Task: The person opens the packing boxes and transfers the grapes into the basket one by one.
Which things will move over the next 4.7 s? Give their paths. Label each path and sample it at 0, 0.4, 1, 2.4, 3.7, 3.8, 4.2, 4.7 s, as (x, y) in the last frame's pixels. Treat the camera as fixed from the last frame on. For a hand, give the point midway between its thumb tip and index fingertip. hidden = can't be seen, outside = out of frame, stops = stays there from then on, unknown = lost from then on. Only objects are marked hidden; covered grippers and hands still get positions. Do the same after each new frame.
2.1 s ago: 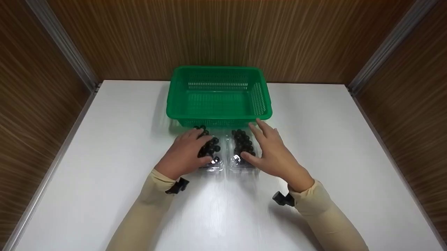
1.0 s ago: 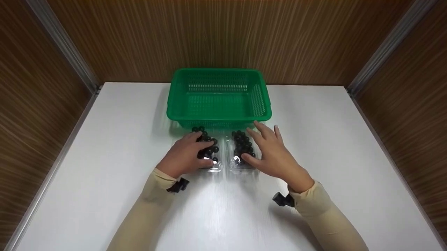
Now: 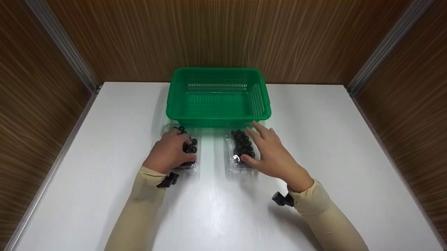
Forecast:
clear plastic box of dark grapes: (182, 149) (169, 148) (162, 147) (158, 146) (154, 145) stops
left hand: (197, 149) (183, 148) (179, 141) (210, 142) (207, 154) (207, 153) (205, 154) (210, 158)

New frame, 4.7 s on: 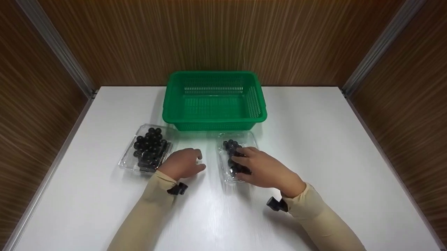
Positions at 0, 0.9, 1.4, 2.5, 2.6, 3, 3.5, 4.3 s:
left hand: (207, 161) (215, 168) (216, 158) (223, 166) stops
right hand: (238, 166) (238, 166) (232, 174) (232, 179) (233, 179) (233, 179) (233, 176) (236, 176)

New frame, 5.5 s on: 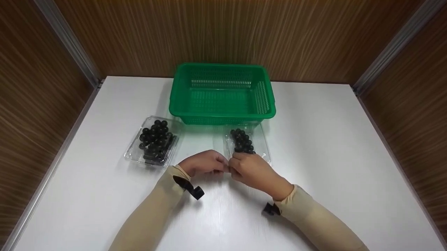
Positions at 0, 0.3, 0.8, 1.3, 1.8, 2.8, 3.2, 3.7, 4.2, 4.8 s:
left hand: (233, 170) (233, 170) (234, 167) (234, 166) (235, 167) (230, 155) stops
right hand: (238, 168) (238, 168) (238, 166) (238, 165) (239, 163) (239, 166) (234, 162) (237, 156) stops

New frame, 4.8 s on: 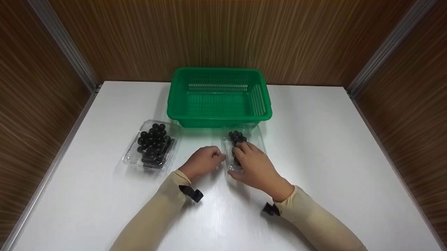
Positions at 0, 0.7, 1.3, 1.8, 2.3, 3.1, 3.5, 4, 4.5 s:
right hand: (235, 159) (235, 160) (236, 160) (237, 158) (238, 155) (237, 153) (238, 155) (238, 153) (239, 150)

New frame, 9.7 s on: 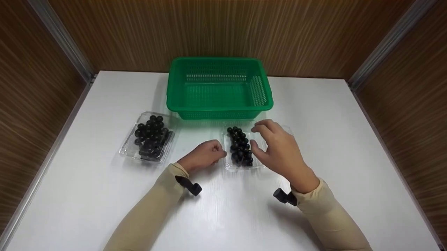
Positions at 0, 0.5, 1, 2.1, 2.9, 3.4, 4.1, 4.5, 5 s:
right hand: (257, 134) (253, 140) (248, 146) (247, 154) (246, 161) (247, 165) (249, 164) (254, 159) (250, 162)

